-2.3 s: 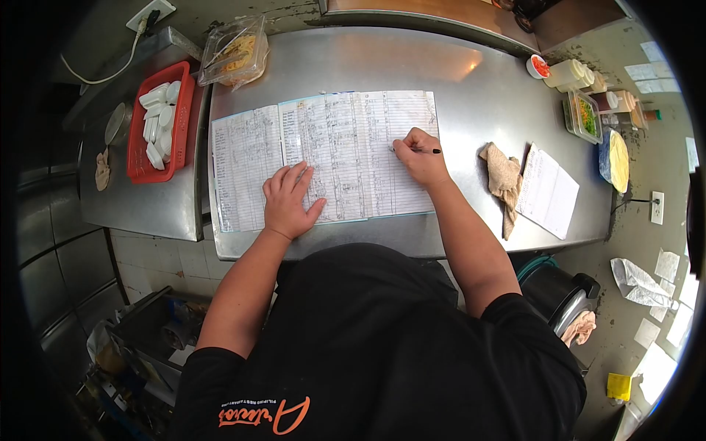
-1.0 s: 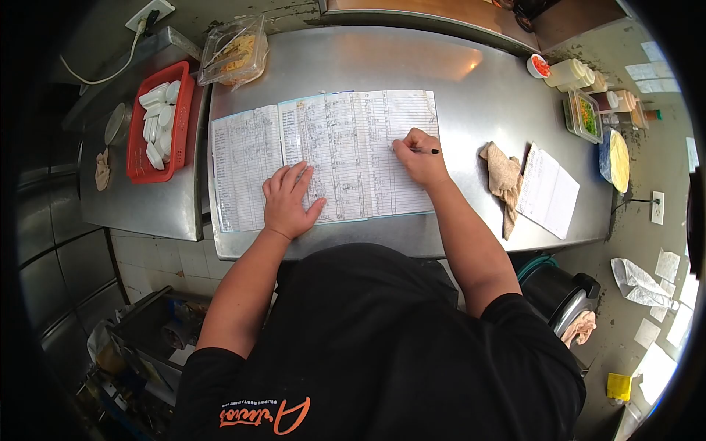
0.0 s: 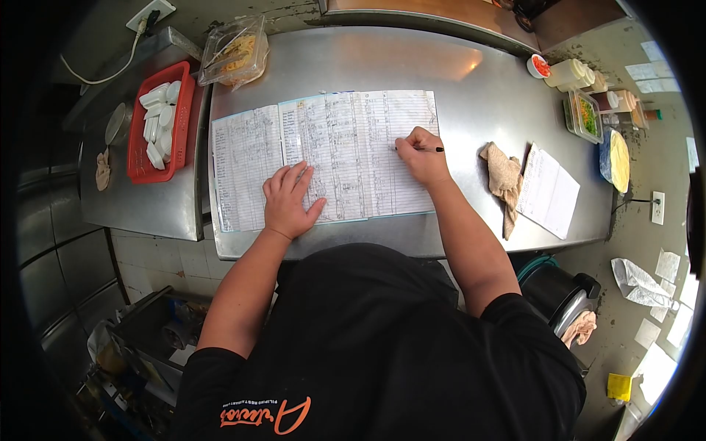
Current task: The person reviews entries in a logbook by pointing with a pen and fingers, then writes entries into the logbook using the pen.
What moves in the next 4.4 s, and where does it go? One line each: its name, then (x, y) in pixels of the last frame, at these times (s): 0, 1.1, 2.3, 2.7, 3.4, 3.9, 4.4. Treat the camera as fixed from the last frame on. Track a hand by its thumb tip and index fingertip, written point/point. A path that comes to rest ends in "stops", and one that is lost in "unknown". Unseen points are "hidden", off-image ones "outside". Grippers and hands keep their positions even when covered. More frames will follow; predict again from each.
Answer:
black pen: (421, 149) (423, 148) (419, 176) (420, 154) stops
right hand: (396, 143)/(405, 151) (398, 141)/(407, 149) (395, 167)/(400, 165) (397, 145)/(407, 155) stops

